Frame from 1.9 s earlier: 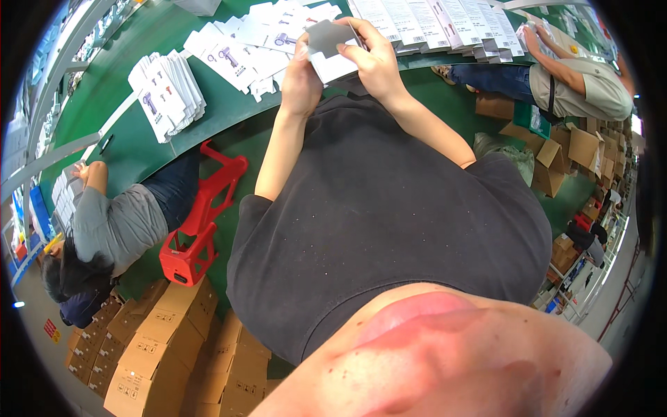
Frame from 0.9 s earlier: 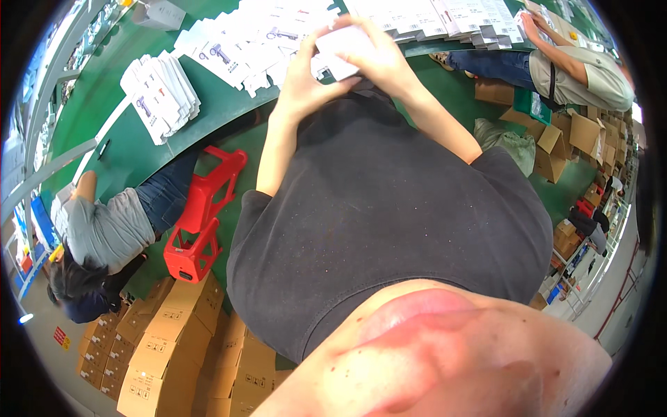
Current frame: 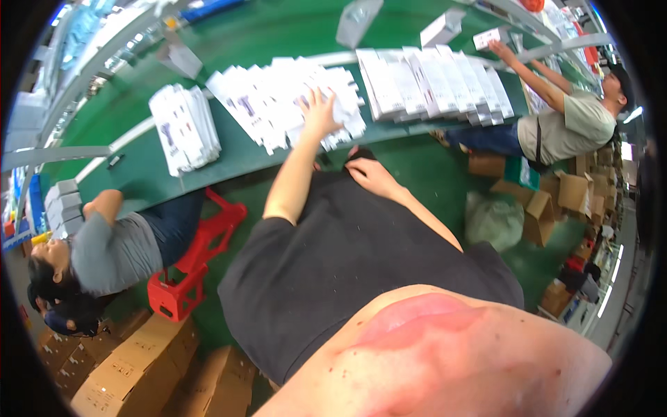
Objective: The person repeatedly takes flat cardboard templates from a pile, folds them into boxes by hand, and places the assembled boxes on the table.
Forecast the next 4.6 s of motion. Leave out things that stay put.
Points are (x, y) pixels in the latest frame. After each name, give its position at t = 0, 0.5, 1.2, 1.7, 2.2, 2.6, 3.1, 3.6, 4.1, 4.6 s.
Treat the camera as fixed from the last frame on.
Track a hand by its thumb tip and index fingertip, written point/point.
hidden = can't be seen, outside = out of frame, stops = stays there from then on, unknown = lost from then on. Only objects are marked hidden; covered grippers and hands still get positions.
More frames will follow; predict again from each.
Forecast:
white cardboard box: (321, 102) (345, 115) (385, 146) (403, 130) (387, 121) (388, 122) (372, 130) (376, 136) (379, 133) (418, 101)
left hand: (338, 125)/(331, 93) (324, 135)/(329, 113) (378, 155)/(361, 99) (393, 148)/(377, 98) (383, 133)/(379, 125) (381, 135)/(381, 129) (364, 126)/(363, 110) (367, 136)/(373, 129) (380, 155)/(375, 114) (324, 134)/(324, 106)
right hand: (354, 174)/(349, 168) (334, 140)/(348, 103) (384, 157)/(390, 103) (411, 131)/(405, 105) (394, 127)/(395, 100) (395, 116)/(388, 103) (389, 127)/(383, 106) (388, 134)/(381, 108) (388, 135)/(387, 112) (409, 111)/(423, 97)

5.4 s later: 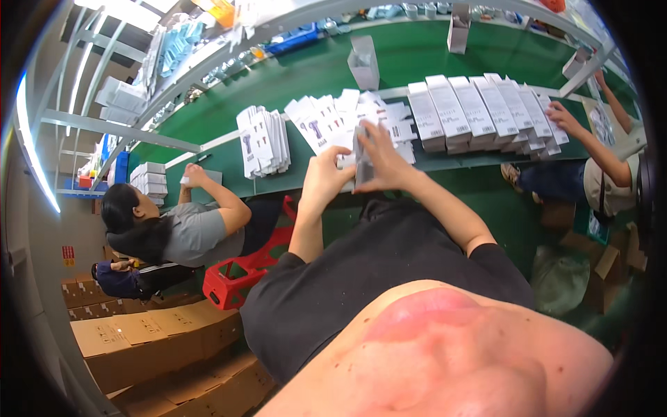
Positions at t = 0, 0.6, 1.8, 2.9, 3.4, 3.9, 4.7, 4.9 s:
white cardboard box: (363, 158) (378, 130) (405, 114) hidden hidden hidden hidden hidden
white cardboard box: hidden hidden hidden (356, 131) (350, 143) (377, 139) (380, 138) (375, 141)
left hand: (352, 170)/(347, 156) (388, 157)/(366, 114) (391, 149)/(386, 123) (380, 123)/(379, 108) (339, 156)/(340, 140) (374, 154)/(374, 119) (388, 163)/(373, 119) (386, 168)/(367, 120)
right hand: (356, 184)/(357, 132) (382, 149)/(382, 114) (402, 150)/(409, 120) (399, 128)/(405, 109) (362, 163)/(362, 117) (373, 142)/(377, 113) (394, 139)/(384, 113) (391, 141)/(379, 116)

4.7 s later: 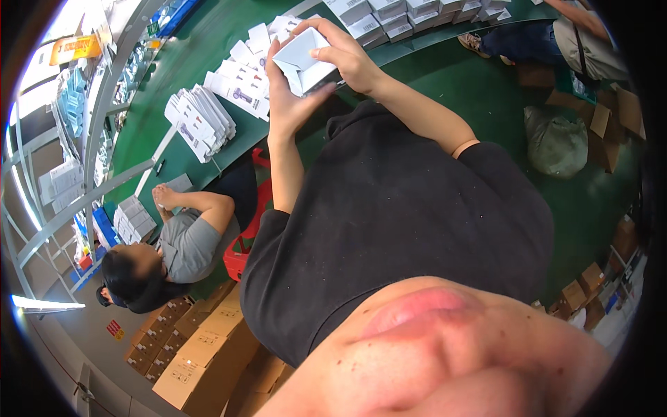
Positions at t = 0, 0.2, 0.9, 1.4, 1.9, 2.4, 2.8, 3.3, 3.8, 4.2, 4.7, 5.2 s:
stack of folded white boxes: (409, 15) (409, 15) (409, 15) (409, 15) outside outside outside outside stops
white cardboard box: hidden hidden (241, 94) (241, 94) (241, 94) (249, 101) (225, 78) (314, 49) (324, 55) (316, 54) (334, 38) (350, 47)
left hand: (327, 84)/(289, 45) (328, 89)/(283, 49) (300, 69)/(288, 64) (286, 64)/(271, 64) (293, 106)/(258, 100) (278, 128)/(273, 110) (234, 116)/(214, 98) (311, 85)/(298, 53) (314, 72)/(305, 46) (324, 69)/(293, 26) (323, 38)/(319, 15) (345, 51)/(343, 30)
right hand: (322, 57)/(295, 34) (319, 60)/(293, 40) outside (316, 46)/(310, 36) (353, 28)/(359, 8) (390, 5)/outside (401, 1)/outside (331, 82)/(311, 21) (335, 81)/(320, 26) (329, 66)/(322, 15) (345, 36)/(335, 15) (359, 42)/(347, 24)

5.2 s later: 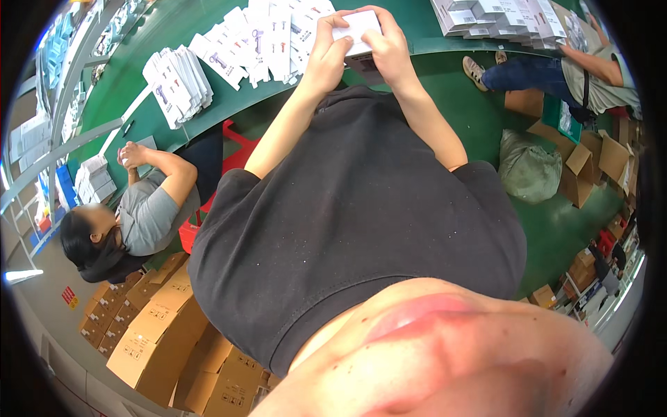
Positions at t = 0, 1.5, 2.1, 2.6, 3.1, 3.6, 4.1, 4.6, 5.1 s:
white cardboard box: (357, 38) (428, 19) (422, 7) stops
white cardboard box: (218, 60) (228, 78) (286, 58) (341, 35) (322, 29) (337, 26) (341, 32) (351, 29) hidden
left hand: (349, 40)/(353, 18) (264, 107)/(246, 87) (249, 100)/(248, 77) (293, 76)/(301, 61) (324, 58)/(296, 7) (327, 27)/outside (334, 41)/(337, 14) (341, 65)/(342, 24) (319, 146)/(313, 158)
right hand: (365, 34)/(358, 13) (417, 38)/(425, 21) (311, 90)/(310, 41) (327, 79)/(304, 25) (328, 57)/outside (345, 30)/outside (352, 36)/(339, 7) (351, 57)/(363, 19) (391, 36)/(398, 18)

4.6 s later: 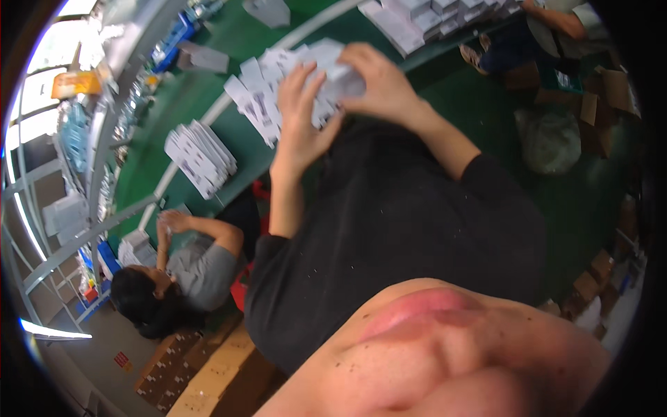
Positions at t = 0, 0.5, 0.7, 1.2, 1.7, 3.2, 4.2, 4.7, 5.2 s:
white cardboard box: (336, 73) hidden hidden hidden (371, 43) stops
white cardboard box: hidden hidden hidden (259, 132) (255, 106) (291, 121) (329, 122) (310, 135) (284, 145)
left hand: (335, 110)/(323, 74) (322, 191)/(304, 202) (307, 182)/(293, 188) (301, 123)/(295, 101) (288, 148)/(272, 117) (287, 140)/(280, 98) (328, 126)/(325, 104) (301, 116)/(297, 89) (311, 123)/(286, 99)
right hand: (344, 98)/(342, 59) (379, 63)/(378, 43) (403, 76)/(405, 52) (389, 75)/(394, 46) (385, 71)/(388, 45) (321, 136)/(297, 78) (346, 150)/(310, 100) (334, 127)/(328, 72) (326, 89)/(317, 68)

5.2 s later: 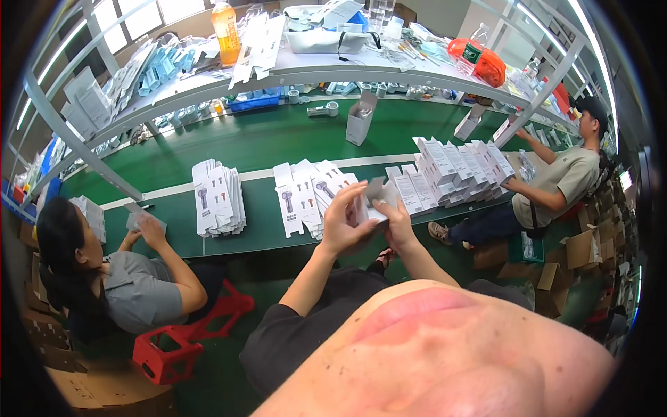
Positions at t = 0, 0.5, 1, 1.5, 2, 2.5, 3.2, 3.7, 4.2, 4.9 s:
white cardboard box: (375, 205) (384, 201) (383, 207) (366, 216) (393, 194) (377, 186) stops
white cardboard box: (291, 202) (291, 202) (291, 202) (291, 202) (291, 204) (298, 205) (344, 231) (362, 217) (361, 209) (362, 218)
left hand: (368, 215)/(366, 189) (377, 201)/(384, 179) (371, 205)/(380, 187) (365, 228)/(360, 206) (315, 244)/(307, 217) (291, 238)/(292, 217) (327, 243)/(330, 227) (360, 220)/(355, 190) (355, 203)/(354, 186) (355, 210)/(357, 194)
right hand: (380, 201)/(374, 187) (393, 198)/(383, 181) (385, 200)/(378, 184) (372, 217)/(371, 199) (394, 219)/(400, 201) (354, 230)/(360, 194) (334, 255)/(338, 203) (376, 209)/(369, 181) (370, 200)/(365, 184) (369, 211)/(368, 194)

